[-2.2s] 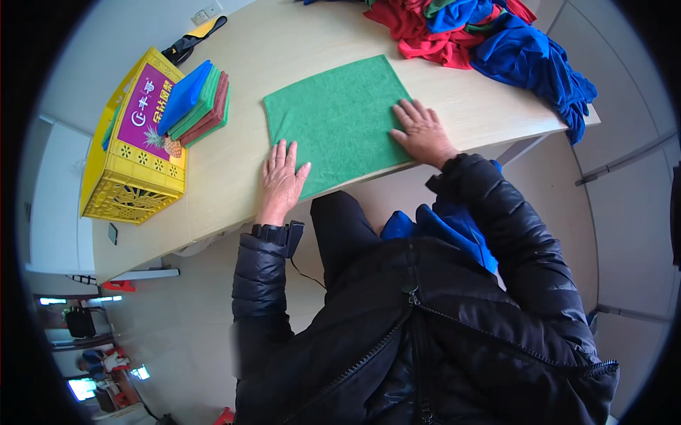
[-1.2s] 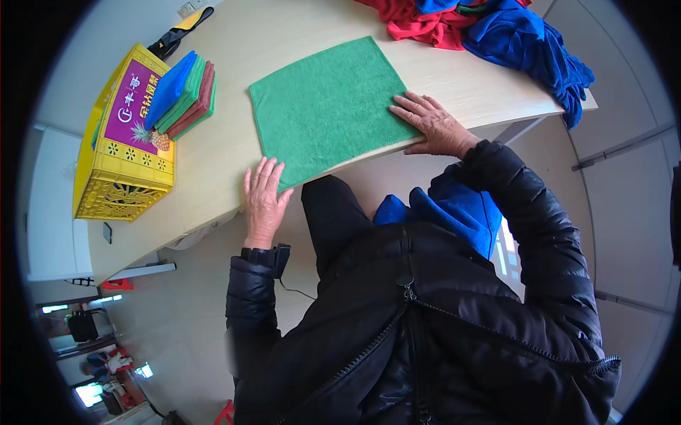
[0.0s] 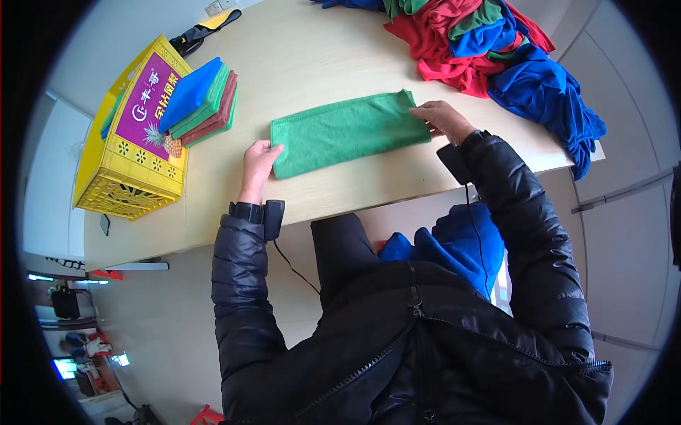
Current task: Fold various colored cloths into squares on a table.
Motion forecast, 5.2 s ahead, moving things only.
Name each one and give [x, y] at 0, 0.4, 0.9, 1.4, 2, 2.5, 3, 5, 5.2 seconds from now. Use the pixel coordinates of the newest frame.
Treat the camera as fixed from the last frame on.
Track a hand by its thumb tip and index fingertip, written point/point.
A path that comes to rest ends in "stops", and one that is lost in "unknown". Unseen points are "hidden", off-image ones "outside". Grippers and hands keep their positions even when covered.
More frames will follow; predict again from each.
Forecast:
green cloth: [348, 132] [351, 147] [356, 162] [357, 166] [355, 172] [359, 168] [359, 168] [372, 168] [368, 166]
left hand: [281, 140]/[280, 146] [280, 161]/[274, 167] [284, 176]/[275, 178] [284, 178]/[273, 172] [278, 183]/[267, 171] [321, 172]/[312, 149] [322, 190]/[309, 163] [300, 166]/[296, 152] [297, 167]/[295, 157]
right hand: [411, 109]/[411, 117] [422, 132]/[428, 134] [434, 152]/[440, 152] [435, 165]/[443, 154] [425, 172]/[428, 156] [390, 167]/[399, 139] [406, 191]/[408, 157] [428, 133]/[419, 122] [428, 133]/[417, 120]

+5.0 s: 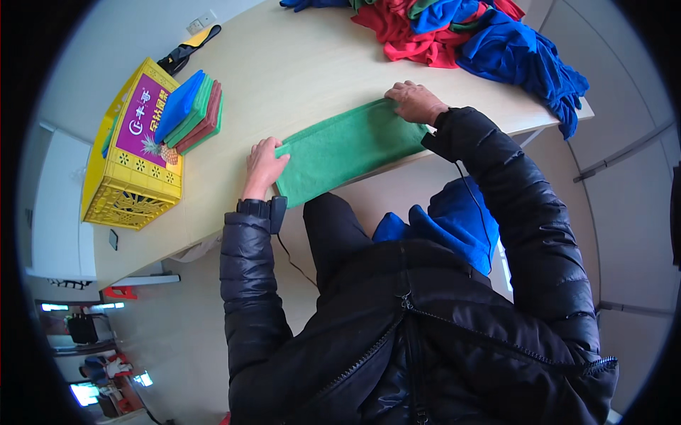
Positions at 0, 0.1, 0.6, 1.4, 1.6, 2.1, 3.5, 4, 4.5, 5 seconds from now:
green cloth: [349, 148] [345, 146] [338, 149] [354, 164] [350, 158] [349, 147] [343, 142] stops
left hand: [282, 155]/[278, 143] [280, 156]/[277, 147] [285, 159]/[281, 151] [281, 218]/[275, 210] [277, 194]/[274, 188] [277, 153]/[275, 154] [331, 190]/[318, 164] [318, 162]/[303, 143] [352, 154]/[333, 129] [300, 150]/[282, 134]
right hand: [398, 106]/[389, 97] [398, 106]/[387, 96] [389, 112]/[376, 105] [443, 157]/[439, 152] [430, 133]/[428, 127] [403, 101]/[404, 95] [382, 154]/[384, 125] [372, 130]/[376, 103] [372, 130]/[377, 105] [382, 125]/[386, 101]

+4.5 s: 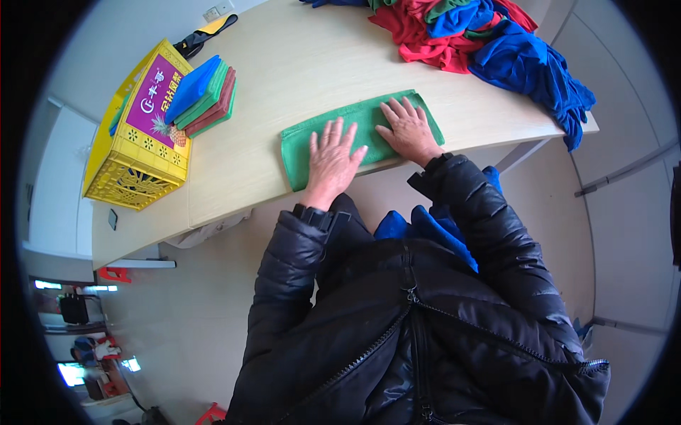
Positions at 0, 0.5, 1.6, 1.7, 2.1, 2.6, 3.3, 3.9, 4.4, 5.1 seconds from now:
green cloth: [364, 132] [364, 132] [322, 139] [325, 131] [375, 134] [358, 132] stops
left hand: [361, 150]/[345, 124] [310, 142]/[293, 125] [279, 114]/[282, 100] [297, 99]/[293, 82] [378, 112]/[360, 84] [339, 111]/[338, 100] [357, 163]/[350, 136] [345, 178]/[341, 160] [340, 166]/[341, 157] [339, 137]/[339, 122]
right hand: [382, 129]/[389, 105] [392, 125]/[398, 102] [325, 155]/[326, 129] [326, 162]/[326, 136] [353, 204]/[349, 180] [349, 201]/[345, 173] [341, 149]/[341, 122] [371, 131]/[375, 106] [357, 138]/[361, 112] [352, 138]/[356, 112]

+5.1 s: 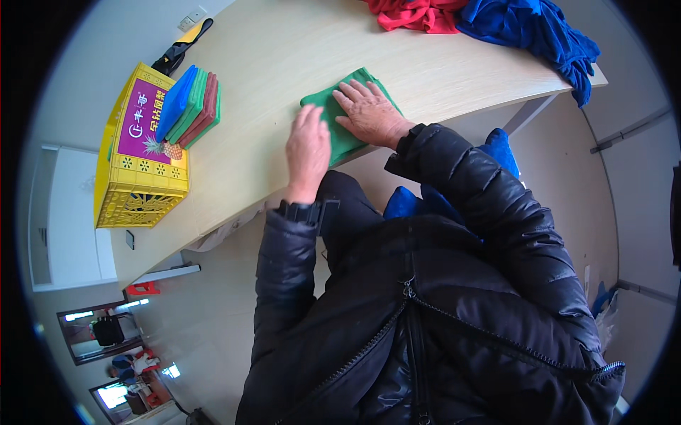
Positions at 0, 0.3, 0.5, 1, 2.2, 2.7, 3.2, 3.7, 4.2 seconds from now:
left hand: [323, 122]/[321, 107] [331, 114]/[315, 99] [322, 122]/[303, 104] [334, 152]/[326, 143] outside unknown

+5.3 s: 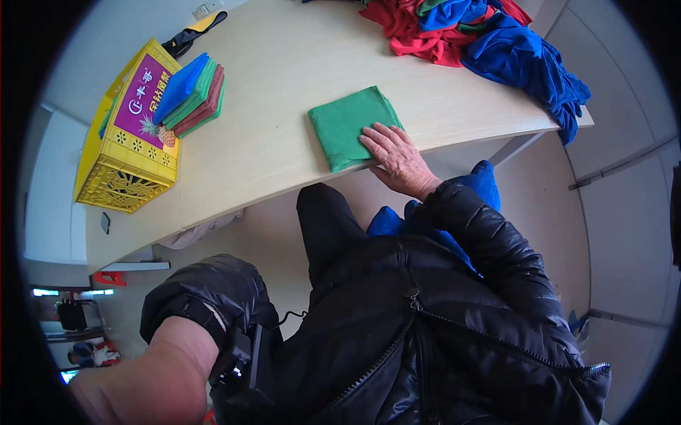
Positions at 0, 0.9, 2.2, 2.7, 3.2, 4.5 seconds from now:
right hand: [375, 168]/[363, 137] [377, 142]/[375, 126] [370, 157]/[363, 146] [381, 154]/[374, 146] [355, 137]/[357, 123] [360, 125]/[362, 102]

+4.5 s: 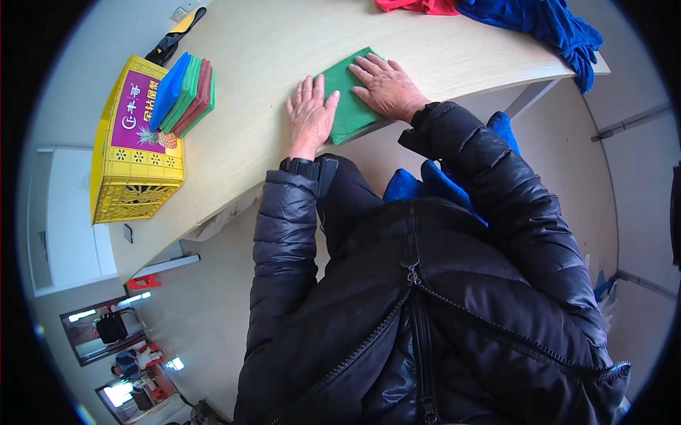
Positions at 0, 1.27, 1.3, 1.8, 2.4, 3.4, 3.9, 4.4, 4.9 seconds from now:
green cloth: [346, 96] [299, 140] [297, 145] [207, 141] [167, 82] [150, 69] [161, 81] [139, 66] [139, 66]
folded blue cloth: [169, 90] [169, 90] [169, 90] [169, 90] [169, 90] [157, 73] [170, 87] [148, 74] [148, 74]
right hand: [354, 88]/[354, 64] [326, 125]/[316, 98] [325, 130]/[314, 103] [368, 103]/[360, 82] [375, 103]/[367, 82] [378, 102]/[372, 82] [371, 105]/[363, 85] [372, 103]/[367, 85] [375, 105]/[373, 88]

